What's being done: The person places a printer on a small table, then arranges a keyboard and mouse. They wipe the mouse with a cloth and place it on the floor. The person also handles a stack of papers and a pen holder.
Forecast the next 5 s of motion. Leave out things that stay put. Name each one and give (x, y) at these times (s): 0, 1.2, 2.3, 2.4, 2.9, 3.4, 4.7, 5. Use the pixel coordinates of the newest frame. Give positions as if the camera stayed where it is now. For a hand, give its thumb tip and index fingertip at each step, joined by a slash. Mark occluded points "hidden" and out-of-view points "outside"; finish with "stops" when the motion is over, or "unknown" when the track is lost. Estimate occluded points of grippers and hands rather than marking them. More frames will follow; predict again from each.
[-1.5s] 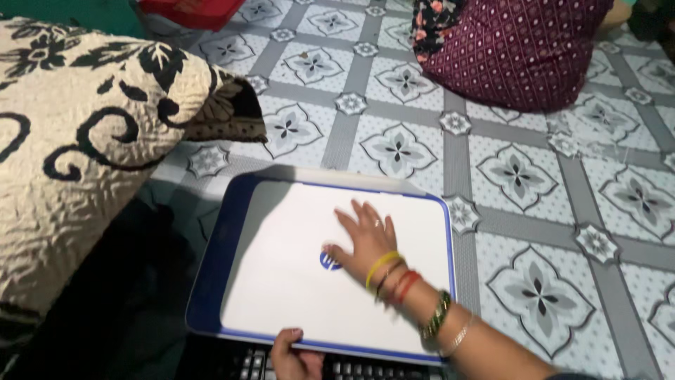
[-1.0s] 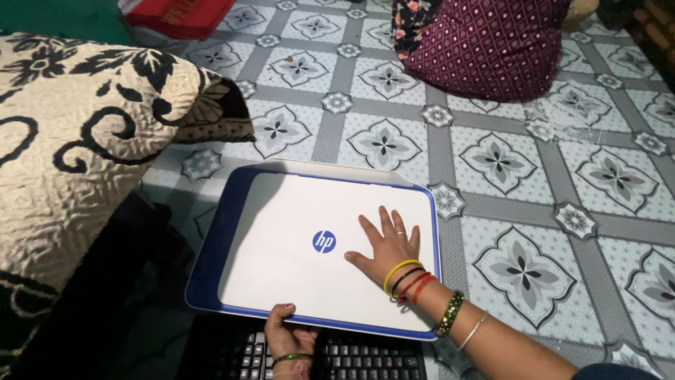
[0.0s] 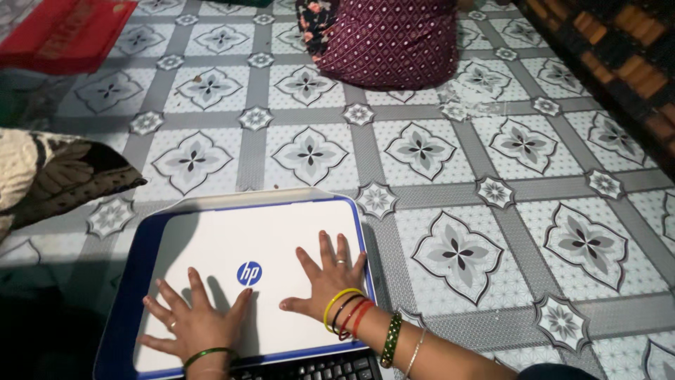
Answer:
white and blue HP printer: (243, 280) (251, 280) (256, 293) (258, 298) (259, 256) (58, 144) outside outside
left hand: (253, 294)/(190, 272) (197, 285)/(114, 295) (177, 342)/(173, 314) (185, 340)/(159, 326) (167, 276)/(83, 290) outside unknown
right hand: (281, 308)/(302, 249) (341, 246)/(338, 251) (356, 260)/(342, 267) (359, 263)/(345, 271) (399, 249)/(378, 254) (348, 155)/(333, 153) outside outside

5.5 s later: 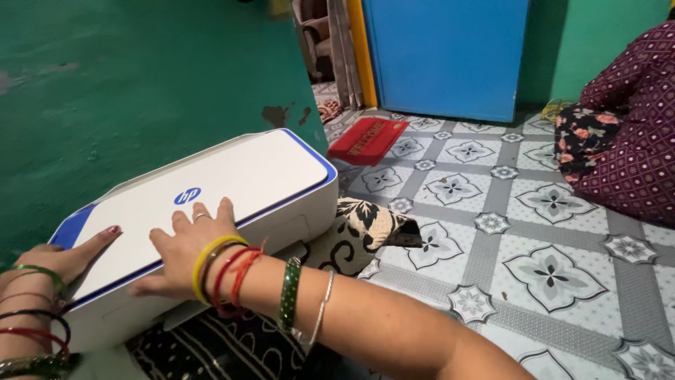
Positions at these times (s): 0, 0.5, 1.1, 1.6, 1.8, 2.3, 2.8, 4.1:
white and blue HP printer: (195, 227) (189, 218) (196, 210) (160, 205) (161, 199) (163, 200) (144, 208) (137, 202)
left hand: (107, 231)/(63, 252) (125, 236)/(87, 241) (39, 241)/(21, 257) (18, 271)/(11, 273) (33, 278)/(12, 286) (38, 263)/(27, 265) outside (2, 264)/(18, 242)
right hand: (132, 291)/(163, 239) (155, 287)/(150, 225) (307, 151)/(311, 149) (278, 131)/(277, 123) (265, 107)/(267, 97) (272, 123)/(271, 118) (129, 181)/(152, 148) (233, 151)/(265, 145)

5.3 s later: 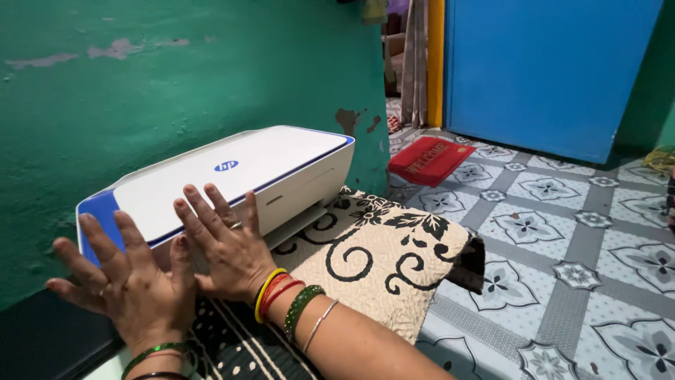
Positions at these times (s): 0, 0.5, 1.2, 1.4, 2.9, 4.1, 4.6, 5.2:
white and blue HP printer: (232, 198) (232, 188) (239, 204) (235, 197) (231, 204) (246, 198) stops
left hand: (182, 242)/(123, 214) (155, 237)/(106, 215) (194, 282)/(154, 243) (189, 277)/(151, 240) (206, 326)/(164, 247) outside (383, 368)/(319, 300) outside/(519, 375)
right hand: (181, 277)/(178, 200) (182, 260)/(184, 194) (200, 284)/(209, 208) (199, 272)/(226, 198) (231, 264)/(281, 203) outside (329, 331)/(320, 277) outside/(482, 350)

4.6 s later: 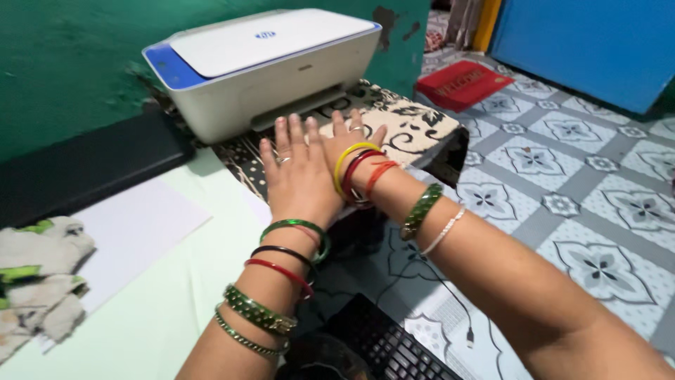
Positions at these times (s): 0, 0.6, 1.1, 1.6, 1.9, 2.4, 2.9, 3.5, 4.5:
black wired keyboard: (392, 346) (392, 346) (392, 346) (392, 346) (465, 340) (497, 359) (648, 376) (581, 162) (323, 211)
left hand: (344, 173)/(307, 123) (454, 265)/(438, 205) (412, 338)/(398, 305) (408, 357)/(396, 308) (411, 369)/(395, 318) (425, 337)/(388, 300) (538, 286)/(473, 238) (544, 133)/(454, 113) (250, 168)/(243, 160)
right hand: (314, 162)/(313, 129) (430, 238)/(428, 210) (400, 353)/(407, 317) (407, 369)/(420, 319) (408, 378)/(426, 341) (427, 331)/(443, 355) (502, 220)/(502, 231) (449, 107)/(446, 108) (295, 95)/(273, 132)

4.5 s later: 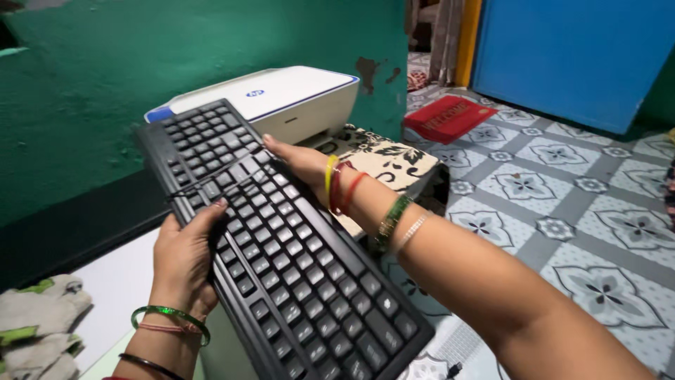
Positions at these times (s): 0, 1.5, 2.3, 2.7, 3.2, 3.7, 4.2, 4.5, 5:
black wired keyboard: (280, 237) (312, 181) (278, 184) (280, 184) (287, 186) (288, 183) (283, 180) (281, 180) (277, 180)
left hand: (220, 204)/(217, 197) (301, 213)/(311, 209) (318, 199)/(329, 194) (315, 199)/(324, 193) stops
right hand: (266, 140)/(251, 171) (244, 132)/(270, 149) (308, 194)/(301, 177) (308, 193)/(305, 181) (309, 194)/(309, 187) (311, 192)/(310, 186) (312, 193)/(313, 184) (312, 192)/(313, 182) (322, 211)/(332, 187)

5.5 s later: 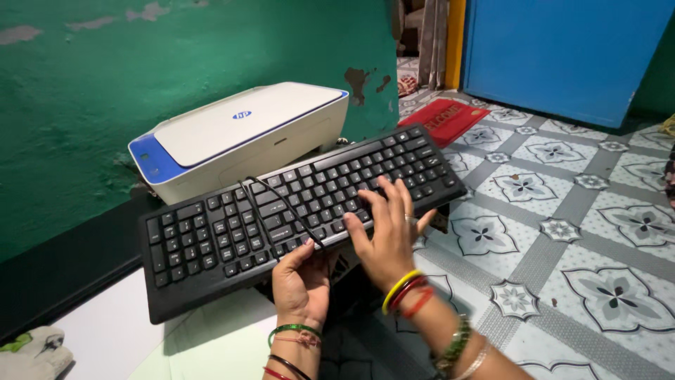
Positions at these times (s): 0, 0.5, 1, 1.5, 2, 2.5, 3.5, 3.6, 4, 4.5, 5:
black wired keyboard: (304, 213) (333, 208) (362, 230) (364, 194) (329, 214) (308, 218) stops
left hand: (307, 245)/(310, 240) (289, 209)/(280, 214) (291, 217)/(321, 241) (283, 254)/(282, 261) (311, 290)/(287, 252) (273, 272)/(276, 247) (279, 184)/(276, 163) (267, 183)/(265, 168) (274, 252)/(293, 250) outside (130, 286)/(94, 269)
right hand: (342, 218)/(361, 191) (366, 187)/(358, 193) (398, 178)/(371, 194) (410, 180)/(396, 186) (363, 194)/(359, 221) (334, 207)/(326, 212) (295, 233)/(270, 264) (297, 189)/(271, 225) (339, 58)/(328, 43) (170, 274)/(166, 307) (241, 166)/(234, 165)

